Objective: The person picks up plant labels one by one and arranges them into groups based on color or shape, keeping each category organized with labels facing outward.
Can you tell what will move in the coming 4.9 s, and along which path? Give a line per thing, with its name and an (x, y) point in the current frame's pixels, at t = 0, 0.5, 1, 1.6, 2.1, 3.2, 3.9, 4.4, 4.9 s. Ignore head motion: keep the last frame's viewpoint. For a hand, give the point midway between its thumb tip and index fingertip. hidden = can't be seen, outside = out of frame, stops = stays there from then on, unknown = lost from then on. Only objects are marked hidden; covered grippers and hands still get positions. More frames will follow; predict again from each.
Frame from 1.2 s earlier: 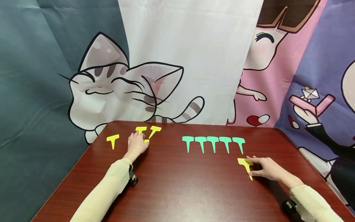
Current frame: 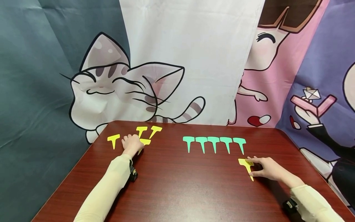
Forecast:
yellow T-shaped plant label: (144, 143) (144, 144) (144, 143) (144, 143) (142, 140) (155, 141) (168, 144) (182, 146) (193, 150)
left hand: (139, 145) (138, 144) (139, 146) (138, 146) (138, 146) (150, 147) (165, 150) (179, 153) (190, 155)

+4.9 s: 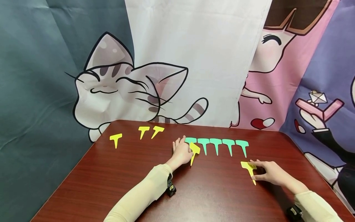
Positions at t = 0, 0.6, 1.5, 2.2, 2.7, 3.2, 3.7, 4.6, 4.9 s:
yellow T-shaped plant label: (195, 151) (203, 154) (220, 161) (229, 165) (232, 165) stops
left hand: (192, 156) (199, 159) (214, 165) (224, 168) (230, 169) (232, 170) (233, 170) (224, 164) (217, 153)

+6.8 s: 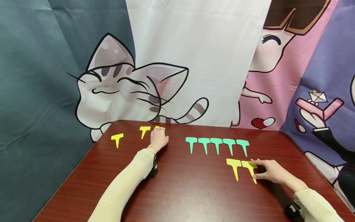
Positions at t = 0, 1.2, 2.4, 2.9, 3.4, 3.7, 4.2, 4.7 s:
left hand: (166, 134) (155, 133) (155, 133) (155, 133) (156, 134) stops

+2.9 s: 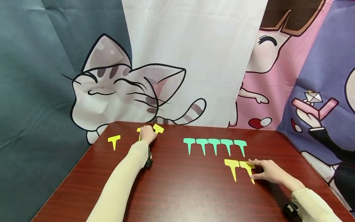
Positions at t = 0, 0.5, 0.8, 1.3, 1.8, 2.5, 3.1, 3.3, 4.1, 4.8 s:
yellow T-shaped plant label: (158, 129) (158, 130) (159, 129) (158, 129) (160, 129) (162, 133) (169, 137) (172, 138) (183, 144) (194, 150)
left hand: (153, 134) (154, 135) (154, 135) (154, 134) (156, 136) (157, 140) (164, 144) (167, 145) (178, 151) (187, 156)

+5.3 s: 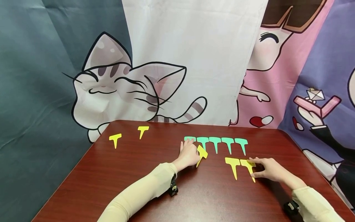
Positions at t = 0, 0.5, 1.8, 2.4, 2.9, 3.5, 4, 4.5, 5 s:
yellow T-shaped plant label: (202, 154) (208, 157) (216, 161) stops
left hand: (195, 158) (201, 162) (211, 165) (214, 166) (213, 166) (208, 155) (197, 145) (182, 142) (170, 139)

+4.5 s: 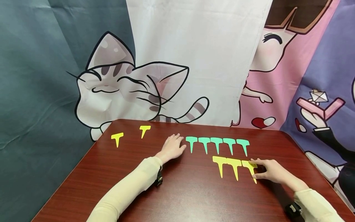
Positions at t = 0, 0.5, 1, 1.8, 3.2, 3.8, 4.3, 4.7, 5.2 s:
left hand: (184, 142) (171, 139) (160, 136) (148, 134) (141, 133) stops

